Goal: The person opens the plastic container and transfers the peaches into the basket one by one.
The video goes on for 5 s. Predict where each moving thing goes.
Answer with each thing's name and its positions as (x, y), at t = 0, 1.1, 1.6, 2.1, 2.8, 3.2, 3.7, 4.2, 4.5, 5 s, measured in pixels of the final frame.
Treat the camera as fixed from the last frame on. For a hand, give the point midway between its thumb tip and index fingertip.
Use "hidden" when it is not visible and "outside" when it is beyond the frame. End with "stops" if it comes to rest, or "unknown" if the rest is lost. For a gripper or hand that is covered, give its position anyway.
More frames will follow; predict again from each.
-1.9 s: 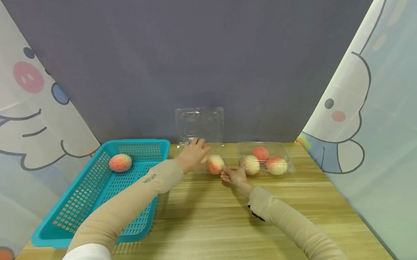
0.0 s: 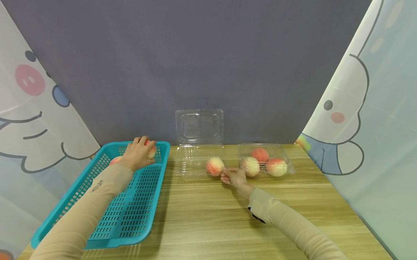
pink and yellow peach: (148, 150) (144, 157) (142, 160) (143, 161) (143, 163) stops
left hand: (151, 153) (146, 162) (144, 164) (144, 165) (145, 167) stops

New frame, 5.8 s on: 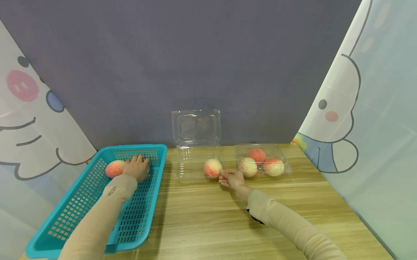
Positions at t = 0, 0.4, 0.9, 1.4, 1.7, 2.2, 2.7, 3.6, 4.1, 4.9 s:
left hand: (144, 170) (143, 161) (148, 159) (160, 158) (170, 159) (186, 166) (204, 165) (214, 171) stops

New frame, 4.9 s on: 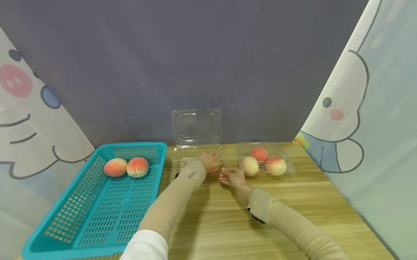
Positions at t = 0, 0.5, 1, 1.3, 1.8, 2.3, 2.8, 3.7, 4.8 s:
pink and yellow peach: (213, 165) (213, 164) (213, 163) (212, 160) (209, 158) (207, 161) (205, 165) (187, 158) (142, 167)
left hand: (213, 170) (215, 169) (215, 166) (212, 164) (211, 160) (213, 163) (209, 169) (190, 162) (142, 168)

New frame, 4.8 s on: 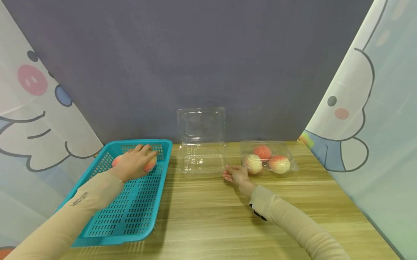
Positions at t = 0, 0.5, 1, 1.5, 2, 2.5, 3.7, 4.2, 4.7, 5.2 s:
pink and yellow peach: (149, 162) (133, 169) (123, 173) (120, 177) (118, 181) stops
left hand: (148, 164) (133, 172) (122, 177) (120, 179) (119, 185) (118, 190) (116, 184) stops

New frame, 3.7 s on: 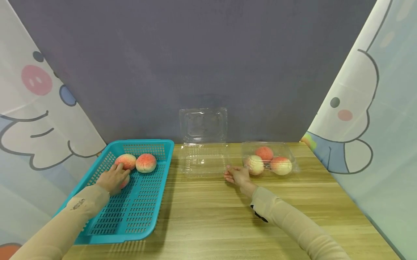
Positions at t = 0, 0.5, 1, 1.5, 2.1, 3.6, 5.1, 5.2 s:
left hand: (118, 183) (120, 182) (120, 185) (121, 183) (134, 179) (229, 196) (263, 164) (263, 164)
right hand: (227, 170) (228, 169) (228, 169) (228, 169) (229, 169) (270, 191) (291, 169) (290, 168)

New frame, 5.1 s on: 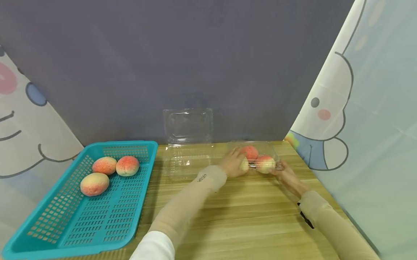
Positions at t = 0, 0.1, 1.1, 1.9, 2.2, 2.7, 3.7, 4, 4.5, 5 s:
clear plastic clamshell pack of three peaches: (253, 157) (253, 158) (247, 159) (245, 158) stops
left hand: (248, 163) (248, 163) (239, 165) (235, 165) (241, 164) (250, 165) (250, 165) (252, 164) (265, 166) (264, 165)
right hand: (275, 168) (274, 167) (270, 167) (268, 167) (268, 167) stops

